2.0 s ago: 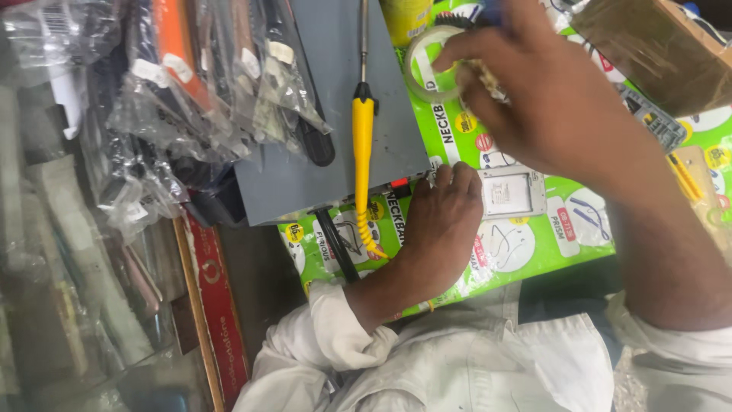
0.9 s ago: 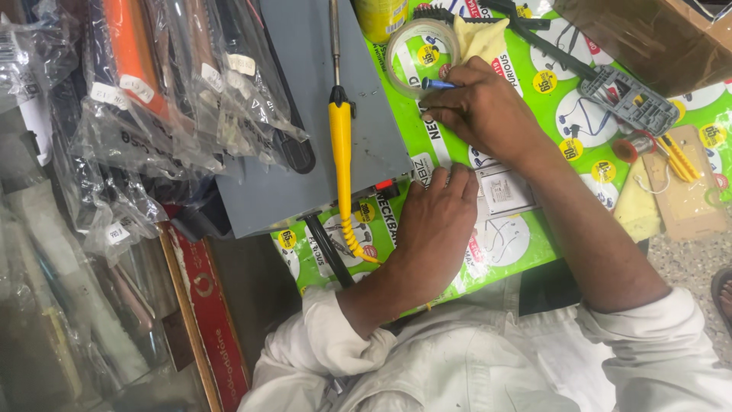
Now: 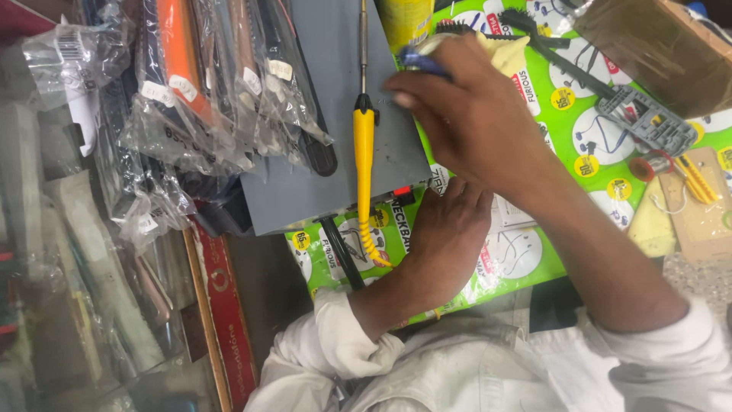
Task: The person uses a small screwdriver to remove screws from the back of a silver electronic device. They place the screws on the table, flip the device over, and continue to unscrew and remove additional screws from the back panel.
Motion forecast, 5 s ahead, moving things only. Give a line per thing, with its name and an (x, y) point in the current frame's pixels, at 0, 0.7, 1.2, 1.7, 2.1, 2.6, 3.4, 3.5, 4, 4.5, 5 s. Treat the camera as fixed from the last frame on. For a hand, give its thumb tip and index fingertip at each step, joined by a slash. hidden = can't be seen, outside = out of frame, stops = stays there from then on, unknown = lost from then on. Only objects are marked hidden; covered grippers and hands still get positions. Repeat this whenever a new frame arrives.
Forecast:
small blue screwdriver: (428, 65) (588, 167) (570, 179) (556, 192) (556, 200) (559, 196) (561, 199) (568, 198) (562, 206) (592, 184) (536, 201)
silver phone with open back: (501, 209) (523, 211) (520, 211) (522, 212) (524, 214) (526, 213) (525, 214) (526, 216) (525, 220) (520, 224) (517, 233)
left hand: (471, 222)/(481, 199) (489, 217)/(499, 201) (492, 218)/(500, 197) (490, 222)/(499, 203) (496, 223)/(507, 200) (496, 222)/(507, 197) (496, 224)/(506, 201) (498, 225)/(505, 205) (495, 231)/(505, 211) (490, 232)/(501, 208) (489, 239)/(496, 222)
right hand: (409, 104)/(398, 87) (549, 176)/(612, 156) (543, 184)/(589, 170) (547, 202)/(568, 188) (548, 204)/(571, 188) (553, 206)/(578, 191) (550, 209)/(585, 193) (556, 204)/(590, 189) (550, 212)/(591, 200) (563, 216)/(559, 194) (536, 236)/(536, 217)

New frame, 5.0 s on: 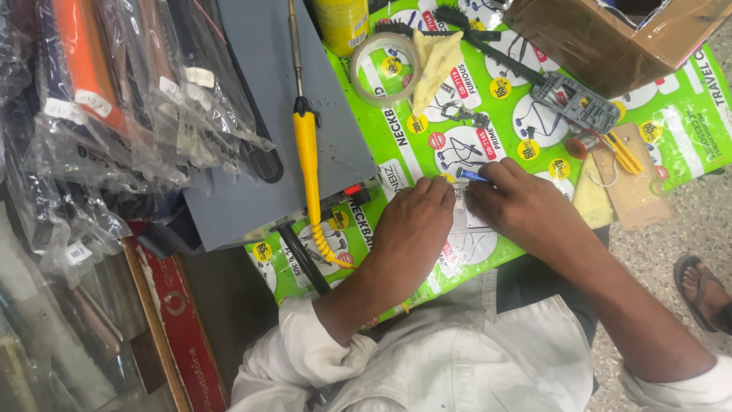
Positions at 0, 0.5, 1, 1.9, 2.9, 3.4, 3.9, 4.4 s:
small blue screwdriver: (475, 176) (473, 163) (468, 155) (469, 167) (477, 148) (533, 150) (508, 164) (520, 180)
silver phone with open back: (461, 208) (463, 210) (467, 210) (457, 203) (457, 211) (460, 198) (461, 195) (502, 190)
left hand: (436, 217)/(441, 200) (438, 220)/(446, 201) (438, 222)/(445, 196) (434, 215)/(440, 184) (432, 222)/(439, 194) (430, 212)/(436, 188) (435, 208)/(442, 179) (531, 256)/(517, 173)
right hand: (479, 209)/(477, 191) (481, 202)/(487, 183) (478, 202)/(476, 176) (474, 199)/(478, 188) (482, 199)/(476, 183) (515, 162)/(527, 143) (492, 173)/(527, 150) (504, 185)/(537, 174)

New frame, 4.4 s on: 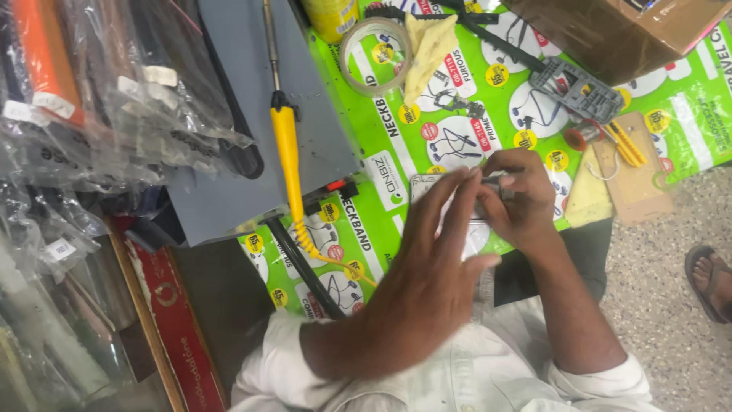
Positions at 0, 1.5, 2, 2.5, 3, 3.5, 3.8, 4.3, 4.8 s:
small blue screwdriver: (492, 181) (541, 187) (546, 209) (545, 184) (544, 188) (567, 206) (651, 261) outside (622, 277)
silver phone with open back: (455, 198) (470, 214) (462, 203) (467, 195) (469, 204) stops
yellow soldering iron: (284, 127) (284, 127) (284, 127) (284, 127) (313, 136) (331, 258) (476, 352) hidden hidden
left hand: (485, 266)/(468, 181) (465, 246)/(476, 235) (474, 235)/(461, 171) (476, 240)/(495, 208) (320, 230)/(283, 205) (322, 373)/(311, 339) outside/(460, 400) (479, 311)/(479, 296) (529, 386)/(515, 364)
right hand: (478, 184)/(506, 176) (529, 193)/(579, 175) (523, 206)/(579, 203) (521, 188)/(584, 185) (523, 197)/(577, 186) (553, 214)/(622, 195) (670, 248)/(708, 222) outside (598, 275)/(681, 281)

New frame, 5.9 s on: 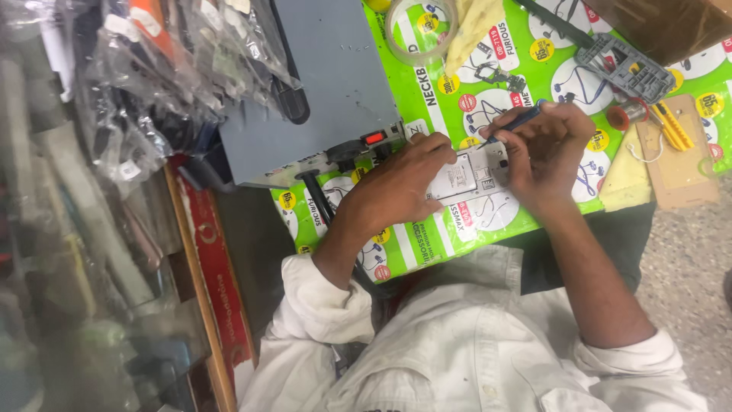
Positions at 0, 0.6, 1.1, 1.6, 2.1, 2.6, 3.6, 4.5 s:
small blue screwdriver: (511, 125) (483, 109) (469, 123) (474, 130) (499, 132) (497, 131) (494, 128) hidden
silver phone with open back: (467, 175) (465, 176) (459, 179) (436, 188) (440, 186) (435, 192) (454, 186) (448, 185)
left hand: (438, 210)/(454, 162) (412, 182)/(432, 133) (413, 181)/(432, 136) (435, 191)/(452, 141) (477, 177)/(483, 117) (487, 171)/(502, 131) (470, 156)/(482, 127) (484, 140)/(488, 128)
right hand: (503, 134)/(543, 112) (475, 122)/(500, 100) (453, 138)/(481, 120) (478, 146)/(489, 136) (496, 143)/(509, 120) (495, 153)/(501, 136) (489, 144)/(502, 118) (499, 142)/(500, 120)

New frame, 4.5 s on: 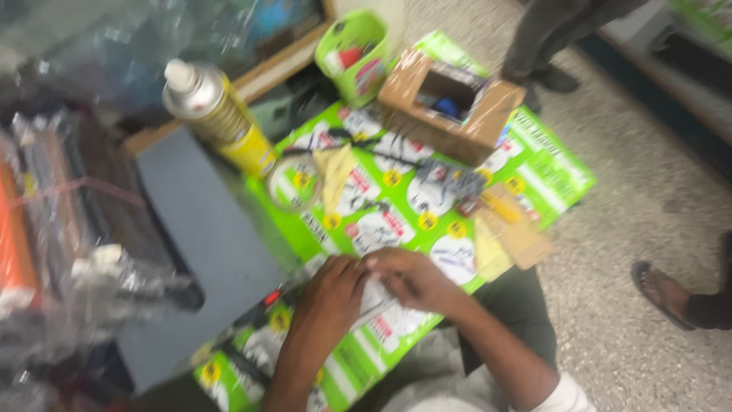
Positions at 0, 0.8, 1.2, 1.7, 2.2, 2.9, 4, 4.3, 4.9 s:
small blue screwdriver: hidden (397, 250) (384, 259) (395, 248) (397, 245) (390, 250) (390, 245) (386, 244) (380, 242)
silver phone with open back: (374, 298) (383, 294) (382, 302) (385, 302) (384, 307) (392, 312) (388, 323) (364, 327) (364, 327)
left hand: (364, 278)/(364, 267) (373, 285)/(370, 277) (375, 291)/(373, 276) (376, 292)/(378, 278) (373, 291)/(377, 284) (370, 301)/(368, 294) (371, 316)/(366, 303) (307, 319)/(286, 323) (219, 288)/(205, 281)
right hand: (378, 275)/(368, 262) (385, 260)/(399, 229) (375, 271)/(381, 242) (387, 260)/(399, 228) (388, 258)/(404, 225) (382, 262)/(396, 230) (382, 256)/(397, 226) (378, 256)/(397, 230) (373, 252)/(392, 228)

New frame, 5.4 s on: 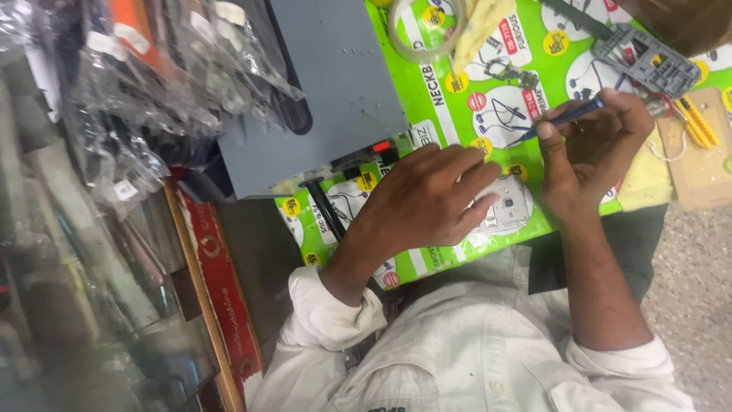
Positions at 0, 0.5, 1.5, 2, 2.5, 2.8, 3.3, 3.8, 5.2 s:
small blue screwdriver: (560, 119) (587, 110) (549, 103) (523, 114) (535, 111) (529, 122) (537, 125) (534, 124) (527, 128)
silver phone with open back: (485, 209) (483, 169) (479, 168) (482, 164) (484, 172) (478, 178) stops
left hand: (483, 206)/(488, 174) (488, 197)/(490, 132) (480, 196)/(480, 127) (479, 192)/(482, 127) (493, 198)/(496, 128) (491, 203)/(500, 136) (494, 204)/(502, 137) (487, 203)/(497, 138) (480, 201)/(494, 134)
right hand: (544, 129)/(605, 103) (570, 117)/(632, 95) (529, 113)/(583, 92) (520, 129)/(536, 108) (525, 128)/(541, 112) (507, 136)/(526, 119) (518, 138)/(548, 113) (524, 133)/(552, 109) (513, 143)/(547, 115)

